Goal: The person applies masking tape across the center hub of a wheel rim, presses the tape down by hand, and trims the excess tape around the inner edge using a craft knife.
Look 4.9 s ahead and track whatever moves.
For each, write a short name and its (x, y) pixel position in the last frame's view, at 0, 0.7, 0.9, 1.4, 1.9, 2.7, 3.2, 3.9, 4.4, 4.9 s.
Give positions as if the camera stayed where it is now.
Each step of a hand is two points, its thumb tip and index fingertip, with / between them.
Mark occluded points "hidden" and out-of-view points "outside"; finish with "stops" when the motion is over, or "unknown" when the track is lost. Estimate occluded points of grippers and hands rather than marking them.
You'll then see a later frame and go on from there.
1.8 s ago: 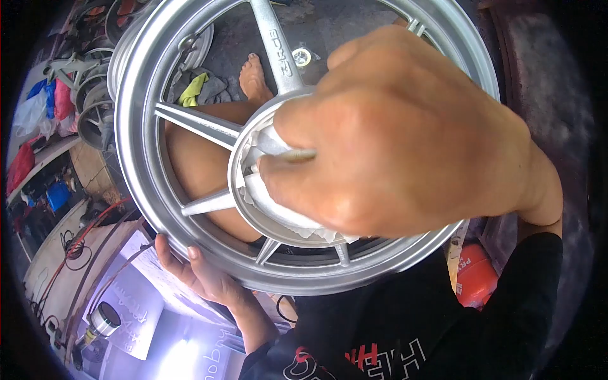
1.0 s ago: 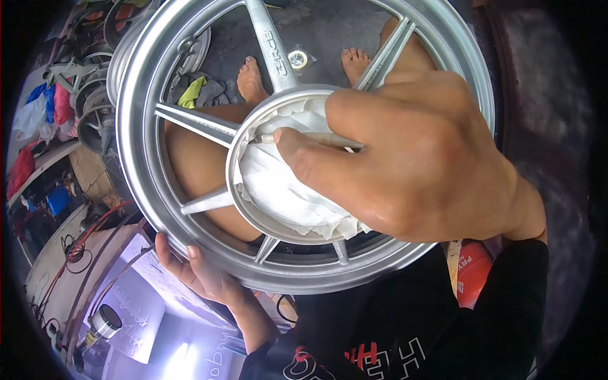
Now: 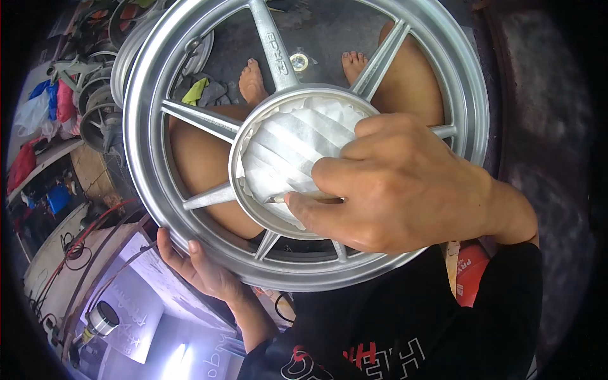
silver wheel rim with taped hub: (308, 154) (307, 154) (306, 153) (309, 154) (312, 153) (311, 155) (307, 175) (331, 193) (311, 157) (308, 157)
craft knife: (304, 199) (278, 171) (277, 147) (301, 155) (293, 214) (311, 225) (455, 194) outside (318, 186) (283, 184)
left hand: (187, 243)/(160, 227) (187, 243)/(159, 228) (186, 244)/(158, 229) (186, 244)/(160, 229) (186, 244)/(161, 229) (189, 245)/(163, 227) (115, 92)/(141, 30) (270, 297)/(219, 267) (167, 215)/(131, 189) (165, 207)/(130, 182)
right hand: (341, 207)/(318, 197) (319, 188)/(296, 172) (327, 172)/(298, 154) (362, 183)/(319, 154) (339, 245)/(308, 208) (351, 248)/(320, 219) (452, 206)/(455, 175) unknown

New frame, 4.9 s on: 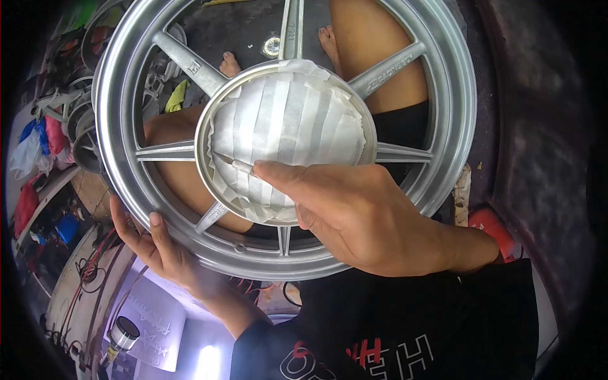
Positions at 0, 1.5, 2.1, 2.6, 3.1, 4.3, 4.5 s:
craft knife: (249, 169) (259, 189) (260, 187) (269, 186) (259, 187) (298, 195) (310, 196)
right hand: (298, 212)/(268, 163) (312, 224)/(288, 191) (311, 233)/(287, 188) (330, 232)/(288, 185) (319, 235)/(279, 190) (354, 218)/(321, 197) (365, 214)/(330, 196)

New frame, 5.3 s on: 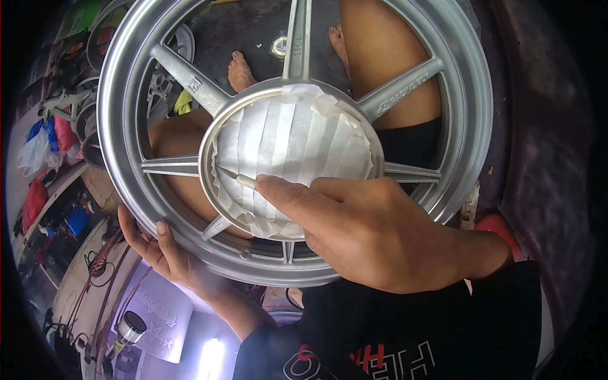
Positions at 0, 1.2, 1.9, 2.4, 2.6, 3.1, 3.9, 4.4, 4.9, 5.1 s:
silver wheel rim with taped hub: (293, 154) (292, 152) (295, 150) (268, 182) (275, 175) (280, 165) (254, 193) (270, 172) (273, 167) (263, 191)
craft knife: (251, 182) (268, 214) (317, 219) (466, 135) (471, 129) (453, 56) (464, 48) (439, 41) (458, 48) (455, 45)
left hand: (156, 222)/(123, 206) (156, 223)/(124, 207) (160, 223)/(124, 206) (126, 192)/(102, 149) (110, 198)/(93, 142) (154, 221)/(124, 195) (151, 219)/(124, 192) (150, 219)/(122, 192) unknown
right hand: (313, 228)/(269, 184) (322, 253)/(291, 216) (386, 224)/(334, 207) (477, 144)/(467, 109) (474, 139)/(474, 103) (474, 65)/(457, 30) (481, 64)/(449, 20) (463, 57)/(441, 21) (486, 69)/(457, 21) (488, 73)/(460, 26)

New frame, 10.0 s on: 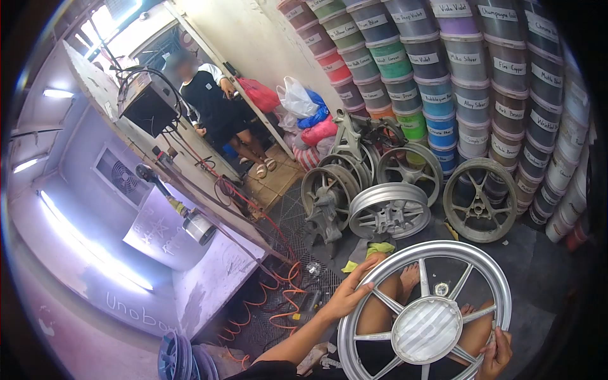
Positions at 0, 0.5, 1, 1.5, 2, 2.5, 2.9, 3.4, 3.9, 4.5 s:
silver wheel rim with taped hub: (427, 327) (426, 327) (426, 327) (427, 328) (431, 329) (439, 327) (433, 327) (428, 325) stops

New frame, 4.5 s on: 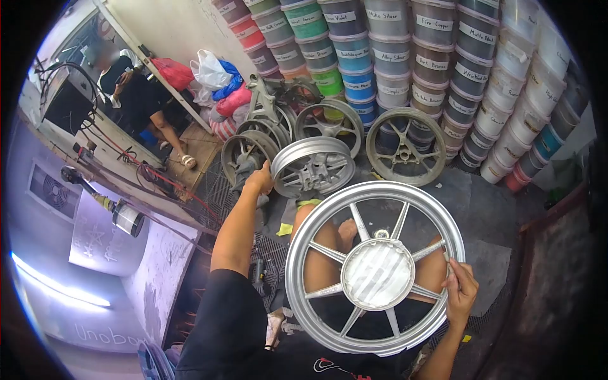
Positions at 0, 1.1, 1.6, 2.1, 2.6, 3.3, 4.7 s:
left hand: (269, 184)/(265, 161) (267, 187)/(259, 163) (279, 164)/(274, 136) (312, 155)/(314, 126) (326, 163)/(321, 141) (333, 172)/(324, 149) (381, 200)/(371, 159)

